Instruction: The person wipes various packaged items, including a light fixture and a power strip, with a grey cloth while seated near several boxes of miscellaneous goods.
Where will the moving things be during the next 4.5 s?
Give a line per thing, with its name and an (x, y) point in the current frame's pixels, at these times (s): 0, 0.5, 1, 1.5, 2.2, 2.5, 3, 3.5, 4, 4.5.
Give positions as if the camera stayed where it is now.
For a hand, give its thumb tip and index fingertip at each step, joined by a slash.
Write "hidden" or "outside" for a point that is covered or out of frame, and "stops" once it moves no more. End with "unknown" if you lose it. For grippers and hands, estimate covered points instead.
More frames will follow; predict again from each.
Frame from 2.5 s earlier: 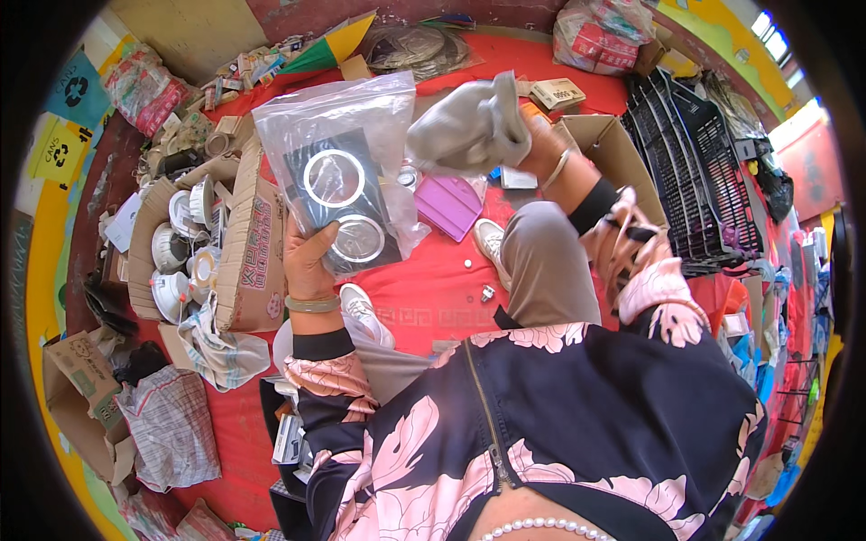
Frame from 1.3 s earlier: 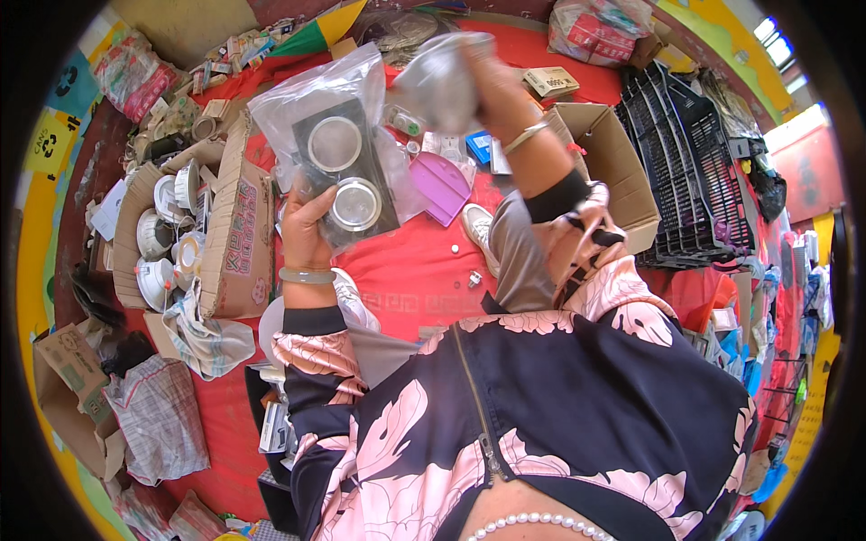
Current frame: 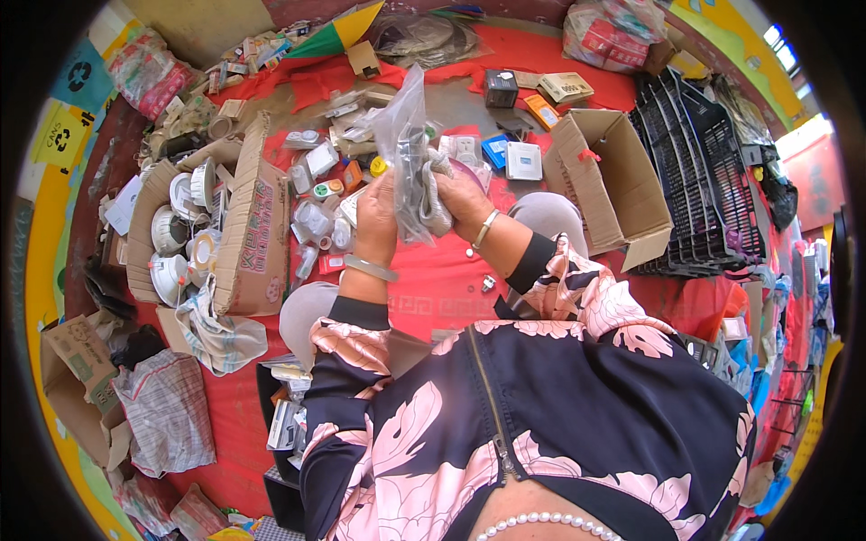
black light fixture in clear plastic bag: (406, 160) (376, 158) (381, 157) (331, 158) (399, 179) (399, 176) (413, 185) (399, 190) (434, 213) (426, 219)
grey cloth: (433, 189) (486, 127) (444, 111) (407, 234) (495, 187) (487, 193) (493, 194) (478, 200) (487, 246) (574, 278)
left hand: (394, 177)/(402, 163) (359, 170)/(374, 156) (375, 172)/(383, 151) (312, 170)/(331, 153) (375, 208)/(383, 182) (376, 209)/(375, 173) (359, 178)/(369, 172) (337, 175)/(347, 167) (410, 212)/(407, 206) (404, 208)/(404, 205)
right hand: (423, 167)/(411, 163) (498, 106)/(494, 91) (438, 105)/(447, 71) (436, 272)/(410, 252) (459, 119)/(447, 119) (461, 124)/(453, 127) (463, 138)/(461, 142) (454, 143)/(450, 144) (459, 203)/(452, 192) (583, 238)/(586, 233)

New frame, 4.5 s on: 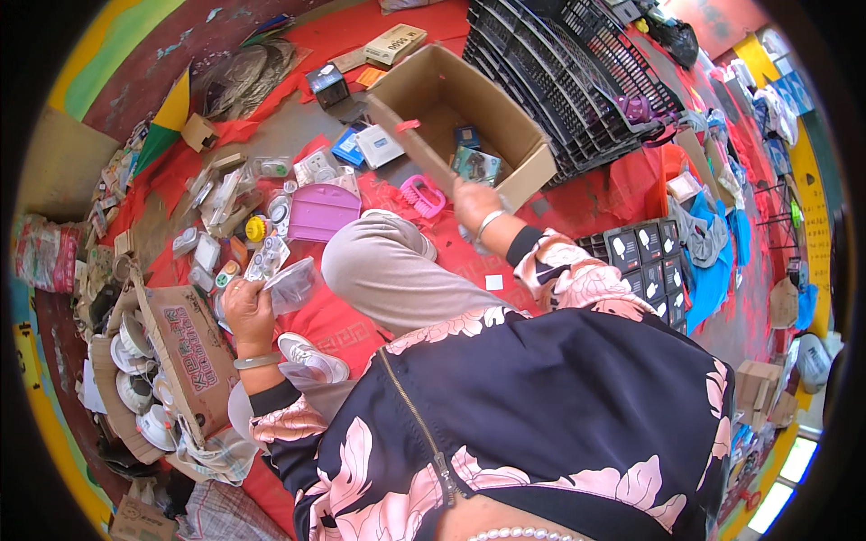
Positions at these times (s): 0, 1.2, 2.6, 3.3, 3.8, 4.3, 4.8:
black light fixture in clear plastic bag: (288, 285) (288, 259) (204, 329) (204, 340) (205, 520) outside (354, 494)
grey cloth: (474, 238) (488, 227) (328, 341) (330, 320) (336, 303) (334, 294) (338, 282)
left hand: (265, 289)/(263, 286) (262, 271)/(257, 275) (145, 376)/(142, 345) (160, 389)/(150, 365) outside/(178, 528) outside/(314, 539) (382, 500)/(375, 497)
right hand: (461, 195)/(463, 186) (480, 189)/(481, 192) (277, 314)/(246, 275) (272, 283)/(255, 270) (276, 280)/(264, 276) (276, 278)/(277, 274) (289, 264)/(284, 268)

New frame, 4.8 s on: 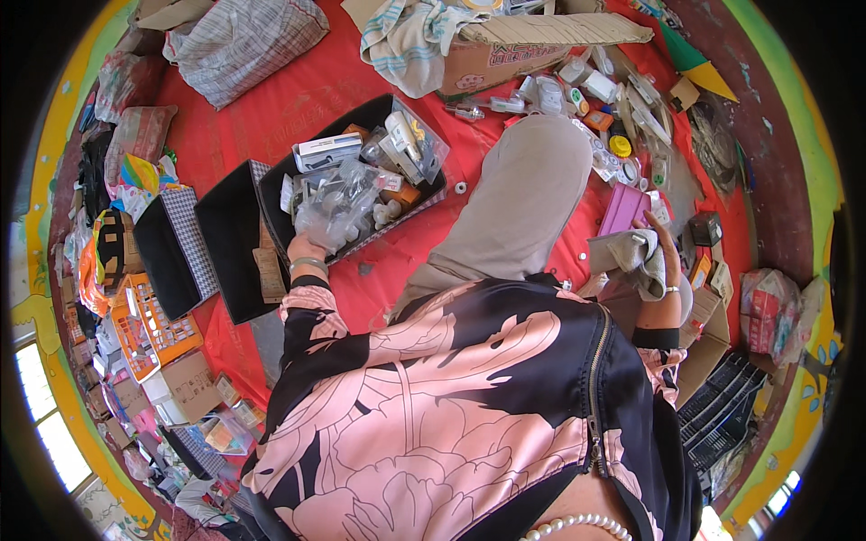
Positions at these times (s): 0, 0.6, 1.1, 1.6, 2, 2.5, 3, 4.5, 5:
black light fixture in clear plastic bag: (336, 206) (328, 180) (328, 180) (328, 180) (328, 180) hidden hidden hidden hidden
grey cloth: (631, 260) (631, 268) (634, 268) (650, 261) (657, 256) (741, 221) (723, 163) (697, 168) (682, 157)
white and green socket timer in clear blister pack: (506, 104) (506, 104) (506, 104) (506, 108) (521, 109) (679, 102) (696, 139) (687, 134) (680, 117)
left hand: (304, 230)/(307, 221) (306, 189)/(285, 188) (491, 121)/(488, 111) (490, 109)/(491, 103) (504, 117)/(504, 104) (684, 93)/(688, 93) (677, 180)/(690, 168) (688, 144)/(690, 135) (682, 128)/(682, 116)
right hand: (659, 225)/(647, 211) (664, 232)/(650, 221) (655, 228)/(642, 219) (665, 237)/(654, 230) (689, 233)/(670, 228) (764, 241)/(759, 220) (689, 175)/(701, 160) (699, 167)/(706, 162) (662, 164)/(667, 152)

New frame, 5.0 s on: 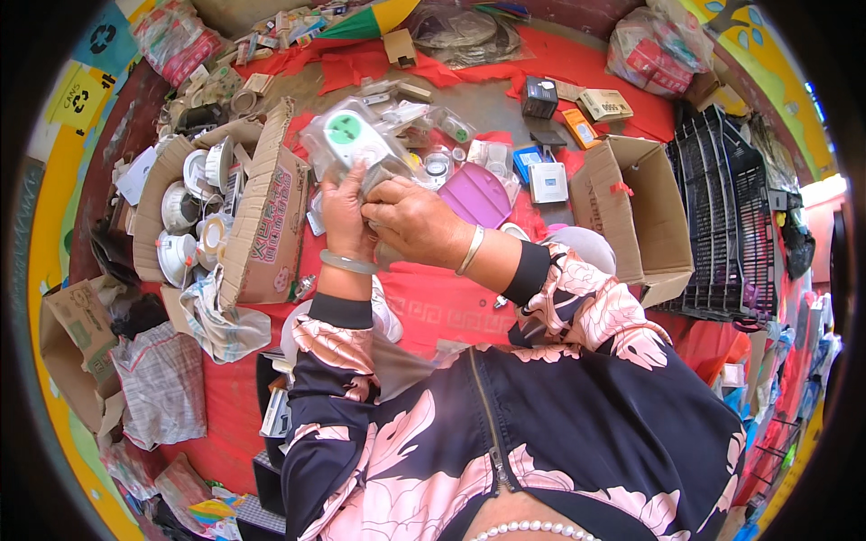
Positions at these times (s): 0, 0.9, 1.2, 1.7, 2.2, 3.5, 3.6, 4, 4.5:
grey cloth: (383, 189) (393, 170) (385, 224) (420, 183) (474, 174) (396, 169) (383, 187) (483, 117) (391, 172)
white and green socket timer in clear blister pack: (355, 146) (343, 150) (343, 150) (371, 136) (426, 178) (350, 161) (342, 161) (400, 192) (419, 217)
left hand: (359, 161)/(352, 147) (349, 160)/(337, 147) (343, 161)/(341, 147) (367, 163)/(364, 140) (417, 206)/(413, 171) (330, 168)/(384, 146) (307, 174)/(362, 141) (339, 167)/(397, 147) (377, 177)/(422, 167)
right hand: (379, 225)/(369, 213) (384, 220)/(374, 196) (394, 213)/(376, 209) (425, 142)/(413, 124) (454, 129)/(443, 110) (401, 209)/(394, 195) (395, 229)/(387, 211) (518, 83)/(508, 78) (410, 181)/(394, 171)

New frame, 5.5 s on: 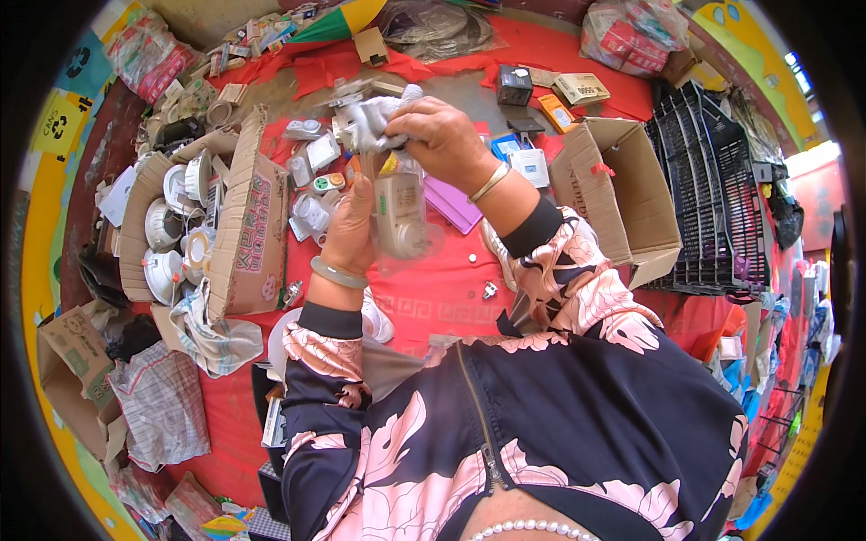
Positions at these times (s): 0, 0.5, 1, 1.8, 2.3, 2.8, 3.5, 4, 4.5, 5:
grey cloth: (375, 122) (379, 122) (359, 136) (417, 270) (347, 162) (347, 121) (366, 211) (327, 211) (335, 220) (412, 96)
white and green socket timer in clear blister pack: (399, 203) (398, 207) (392, 214) (282, 178) (359, 199) (354, 183) (296, 179) (288, 169) (281, 176) (350, 183)
left hand: (358, 172)/(389, 153) (356, 174)/(386, 148) (340, 162)/(384, 149) (235, 184)/(262, 148) (307, 160)/(340, 141) (309, 158)/(333, 131) (257, 176)/(275, 147) (265, 177)/(284, 153) (253, 183)/(268, 157) (300, 161)/(332, 139)
right hand: (407, 140)/(390, 130) (404, 144)/(385, 133) (385, 167)/(366, 158) (424, 238)/(408, 240) (379, 193)/(354, 190) (378, 139)/(362, 114) (378, 207)/(359, 193) (346, 225)/(331, 211) (360, 224)/(347, 213) (444, 86)/(433, 63)

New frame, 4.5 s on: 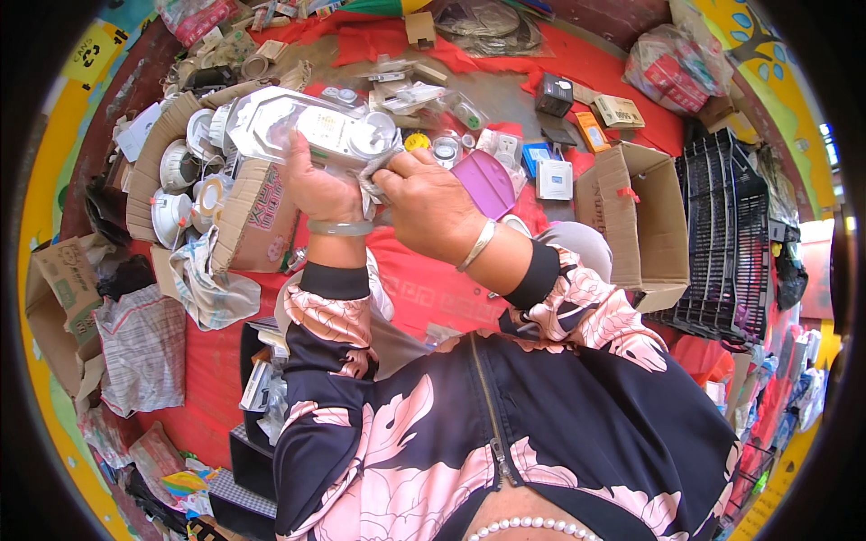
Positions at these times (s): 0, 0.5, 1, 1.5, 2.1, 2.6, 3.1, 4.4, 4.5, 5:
grey cloth: (371, 187) (474, 81) (442, 87) (440, 130) (488, 97) (505, 102) (481, 135) (431, 117) (394, 148) (456, 101)
white and green socket timer in clear blister pack: (322, 131) (392, 154) (439, 204) (438, 213) (451, 188) (434, 149) (451, 160) (407, 141) (380, 130) (336, 124)
left hand: (292, 132)/(313, 110) (345, 120)/(382, 106) (392, 134)/(441, 140) (406, 138)/(454, 157) (422, 158)/(495, 183) (442, 158)/(429, 136) (458, 179)/(461, 144) (378, 132)/(409, 127) (367, 139)/(399, 132) (294, 129)/(321, 106)
right hand: (395, 196)/(384, 182) (509, 79)/(499, 54) (463, 111)/(451, 99) (447, 141)/(440, 109) (498, 91)/(490, 81) (543, 75)/(511, 75) (476, 102)/(464, 105) (432, 148)/(429, 131) (412, 175)/(404, 163) (471, 126)/(462, 116)

